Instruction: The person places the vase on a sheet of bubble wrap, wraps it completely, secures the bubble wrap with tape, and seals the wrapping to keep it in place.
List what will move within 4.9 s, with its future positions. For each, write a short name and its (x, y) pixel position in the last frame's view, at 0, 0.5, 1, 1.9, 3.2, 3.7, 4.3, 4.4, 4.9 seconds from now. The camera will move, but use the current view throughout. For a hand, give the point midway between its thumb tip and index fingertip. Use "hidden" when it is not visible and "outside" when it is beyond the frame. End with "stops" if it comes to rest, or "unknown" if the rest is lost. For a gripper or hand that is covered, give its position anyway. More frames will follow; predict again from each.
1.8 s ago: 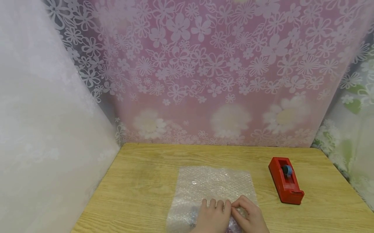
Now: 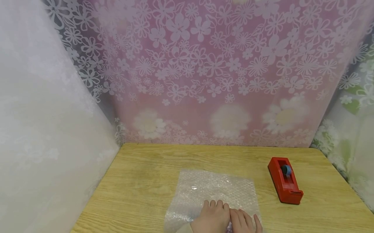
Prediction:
left hand: (229, 217) (230, 223) (224, 223) (229, 214) (231, 205) (230, 210) (229, 218) stops

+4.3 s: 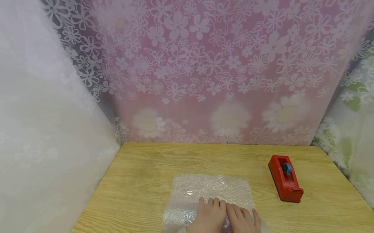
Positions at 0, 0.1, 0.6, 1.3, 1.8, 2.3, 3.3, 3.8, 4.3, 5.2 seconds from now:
right hand: (221, 222) (220, 224) (224, 220) (226, 220) (225, 222) (221, 220) (223, 216) (224, 215) (226, 214) (227, 213)

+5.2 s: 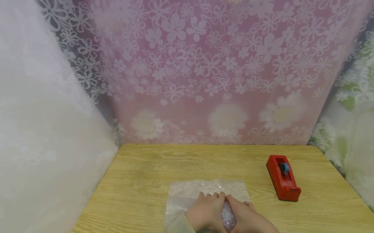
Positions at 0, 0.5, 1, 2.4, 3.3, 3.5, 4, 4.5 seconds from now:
left hand: (233, 215) (230, 216) (229, 218) (227, 217) (224, 215) (222, 215) (216, 216) (209, 213)
right hand: (226, 213) (227, 214) (225, 214) (218, 215) (219, 215) (219, 214) (219, 215) (223, 215)

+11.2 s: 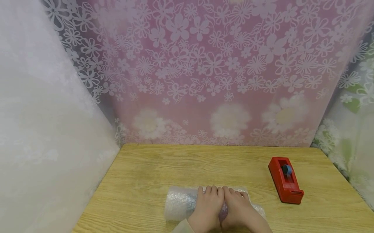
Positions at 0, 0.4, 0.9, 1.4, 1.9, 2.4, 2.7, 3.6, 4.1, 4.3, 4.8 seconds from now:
clear bubble wrap sheet: (213, 206) (212, 206) (213, 207) (209, 216) (208, 216) (207, 215) stops
purple and blue vase: (214, 207) (213, 207) (214, 208) (210, 217) (209, 217) stops
left hand: (227, 210) (225, 205) (225, 210) (221, 222) (222, 219) (223, 214) (223, 215) (221, 217) (220, 211) (220, 210) (222, 214)
right hand: (219, 208) (223, 205) (224, 210) (217, 216) (217, 217) (217, 213) (216, 213) (217, 214) (218, 214) (220, 213) (220, 216)

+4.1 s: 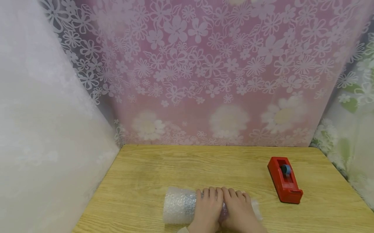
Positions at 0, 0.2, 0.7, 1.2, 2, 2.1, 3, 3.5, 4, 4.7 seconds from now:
left hand: (223, 203) (223, 202) (225, 206) (226, 208) (227, 207) (226, 207) (224, 202) (226, 205) (227, 206) (227, 213)

